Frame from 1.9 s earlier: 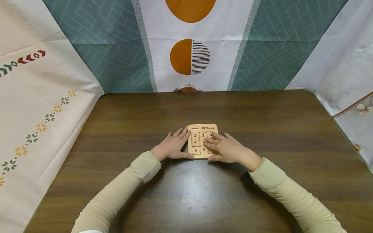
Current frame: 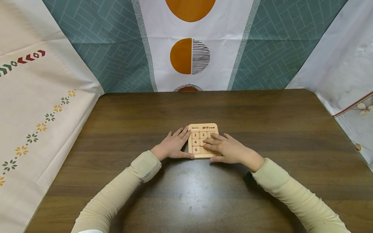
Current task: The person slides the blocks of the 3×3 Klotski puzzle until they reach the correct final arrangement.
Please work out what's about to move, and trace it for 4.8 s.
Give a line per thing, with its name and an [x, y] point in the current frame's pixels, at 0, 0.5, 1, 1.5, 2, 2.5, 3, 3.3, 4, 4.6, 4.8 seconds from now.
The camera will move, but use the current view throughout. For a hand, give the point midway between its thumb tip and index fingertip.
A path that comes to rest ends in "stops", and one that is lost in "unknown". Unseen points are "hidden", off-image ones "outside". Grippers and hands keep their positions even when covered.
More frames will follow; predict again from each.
wooden number 7 tile: hidden hidden hidden hidden [213, 150] [205, 150] stops
wooden number 8 tile: [212, 142] [212, 142] [212, 142] [212, 142] [212, 142] [212, 142] [212, 145] [212, 146] [213, 150] stops
right hand: [204, 154] [200, 160] [204, 160] [201, 160] [212, 160] [205, 161] unknown

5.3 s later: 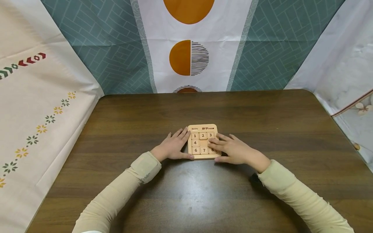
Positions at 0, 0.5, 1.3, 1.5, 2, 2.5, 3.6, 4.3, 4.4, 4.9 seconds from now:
wooden number 4 tile: [195, 143] [195, 143] [195, 143] [195, 143] [195, 143] [195, 144] [196, 151] stops
wooden number 6 tile: [196, 151] [196, 151] [197, 151] [199, 151] [205, 150] hidden hidden [204, 150] stops
wooden number 7 tile: [204, 150] [204, 147] [203, 143] [203, 143] [203, 143] [203, 143] [203, 143] [203, 143] [200, 143] [196, 143]

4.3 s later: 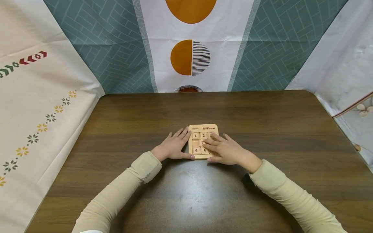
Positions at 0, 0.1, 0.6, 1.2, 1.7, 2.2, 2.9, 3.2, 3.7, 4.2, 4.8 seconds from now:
wooden number 5 tile: [212, 143] [212, 143] [212, 143] [212, 143] [212, 143] [212, 143] [212, 143] [212, 143] [212, 144] [213, 150] [213, 150]
wooden number 6 tile: [205, 150] [205, 150] [205, 150] [205, 149] [204, 143] stops
wooden number 8 tile: hidden hidden hidden hidden hidden [213, 150] [207, 150] stops
right hand: [203, 153] [201, 153] [198, 153] [205, 158] [204, 152] [212, 156] [208, 160] [207, 158] [212, 155] [213, 159] [206, 152]

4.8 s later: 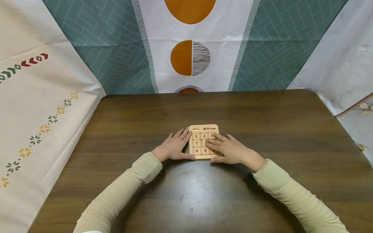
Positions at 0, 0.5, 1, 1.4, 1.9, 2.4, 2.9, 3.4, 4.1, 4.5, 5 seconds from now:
wooden number 5 tile: [214, 151] [214, 151] [214, 151] [214, 151] [212, 151] [206, 151] stops
wooden number 6 tile: [206, 143] [213, 143] [213, 143] [213, 143] [213, 143] [213, 143] [213, 148] stops
wooden number 8 tile: [206, 151] [206, 151] [205, 149] [205, 143] [205, 143] [205, 143] [205, 143] [205, 143] [213, 143] hidden hidden
right hand: [206, 152] [213, 153] [207, 158] [206, 153] [214, 159] [207, 159] [213, 158] [209, 153] [213, 152] [202, 152] [203, 152]

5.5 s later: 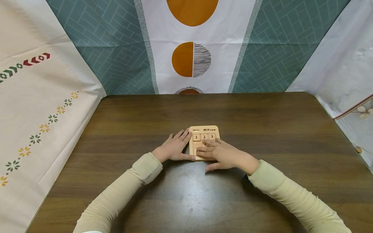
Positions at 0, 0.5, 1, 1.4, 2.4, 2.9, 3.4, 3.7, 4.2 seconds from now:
wooden number 5 tile: [205, 151] [205, 151] [205, 152] [199, 152] stops
wooden number 7 tile: [204, 144] [205, 144] [205, 144] [205, 144] [206, 152] stops
right hand: [200, 161] [198, 154] [207, 161] [202, 162] [206, 163] [212, 154] [213, 157] [213, 157] unknown

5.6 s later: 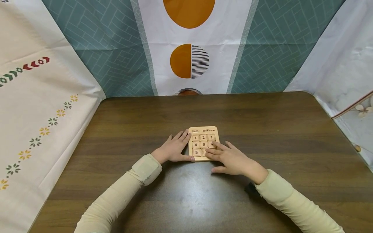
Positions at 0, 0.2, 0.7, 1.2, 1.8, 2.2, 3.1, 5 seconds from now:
wooden number 4 tile: [196, 145] [196, 145] [196, 145] [196, 145] [197, 145] [204, 145] hidden hidden
wooden number 5 tile: [196, 153] [196, 153] [196, 153] [196, 153] [196, 153] [196, 153] [196, 145] [196, 145]
wooden number 8 tile: [204, 144] [204, 144] [204, 146] [204, 152] [203, 153] stops
right hand: [207, 163] [210, 162] [205, 156] [205, 162] [199, 156] [205, 156] [199, 156] unknown

